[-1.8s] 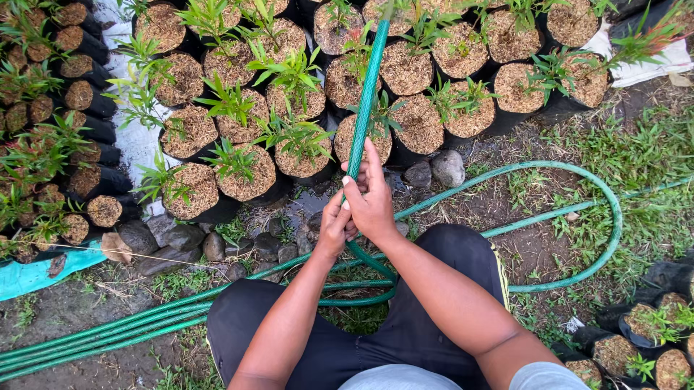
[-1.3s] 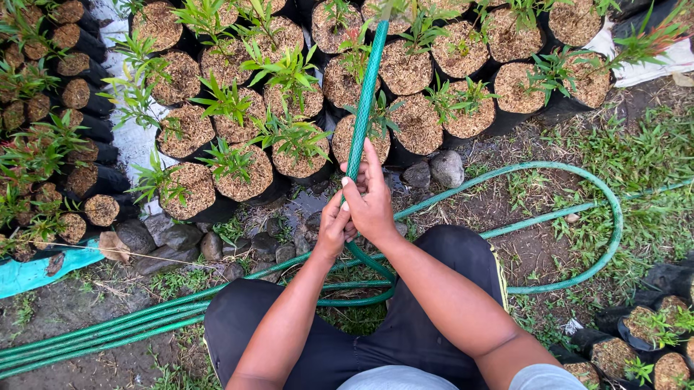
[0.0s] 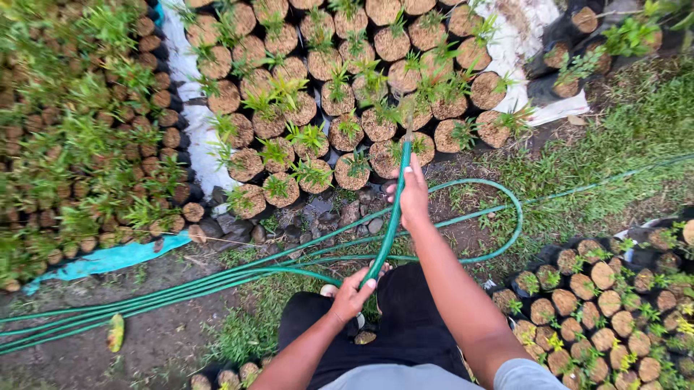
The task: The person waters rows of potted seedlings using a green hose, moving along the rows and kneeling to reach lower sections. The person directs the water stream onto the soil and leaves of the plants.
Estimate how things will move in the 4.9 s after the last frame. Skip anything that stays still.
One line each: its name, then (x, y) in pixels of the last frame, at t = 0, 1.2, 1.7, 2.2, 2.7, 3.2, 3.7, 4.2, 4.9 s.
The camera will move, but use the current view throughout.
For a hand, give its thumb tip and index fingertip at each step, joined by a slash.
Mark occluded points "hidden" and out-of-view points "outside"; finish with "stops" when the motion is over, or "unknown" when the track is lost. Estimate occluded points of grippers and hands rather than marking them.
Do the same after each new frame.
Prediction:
green garden hose: (393, 225) (406, 268) (395, 279) (399, 282) (419, 272) (444, 260) (455, 258) (454, 258) (414, 252)
left hand: (374, 281)/(381, 272) (368, 331)/(374, 334) (353, 341)/(359, 345) (353, 341)/(357, 347) (379, 334)/(381, 340) (408, 328)/(409, 330) (414, 323)/(413, 325) (409, 318)/(409, 320) (356, 302)/(358, 309)
right hand: (407, 170)/(411, 152) (442, 201)/(439, 197) (437, 213)/(436, 205) (444, 217)/(444, 209) (458, 207)/(454, 199) (474, 197)/(471, 191) (493, 196)/(489, 189) (496, 199)/(493, 192) (468, 196)/(466, 192)

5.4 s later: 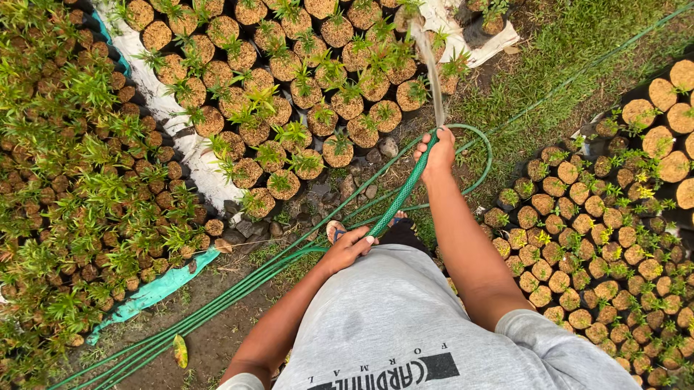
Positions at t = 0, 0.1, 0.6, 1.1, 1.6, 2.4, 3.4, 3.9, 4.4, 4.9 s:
green garden hose: (407, 190) (405, 190) (402, 191) (402, 189) (402, 190) (395, 193) (395, 190) (394, 190) (391, 190) (393, 184)
right hand: (441, 132)/(440, 127) (440, 131)/(439, 126) (436, 130)/(435, 124) (433, 131)/(432, 125) (431, 130)/(430, 124) (421, 128)/(419, 123) (418, 130)/(417, 124) (418, 130)/(416, 124) (408, 129)/(406, 122) (407, 124)/(404, 118)

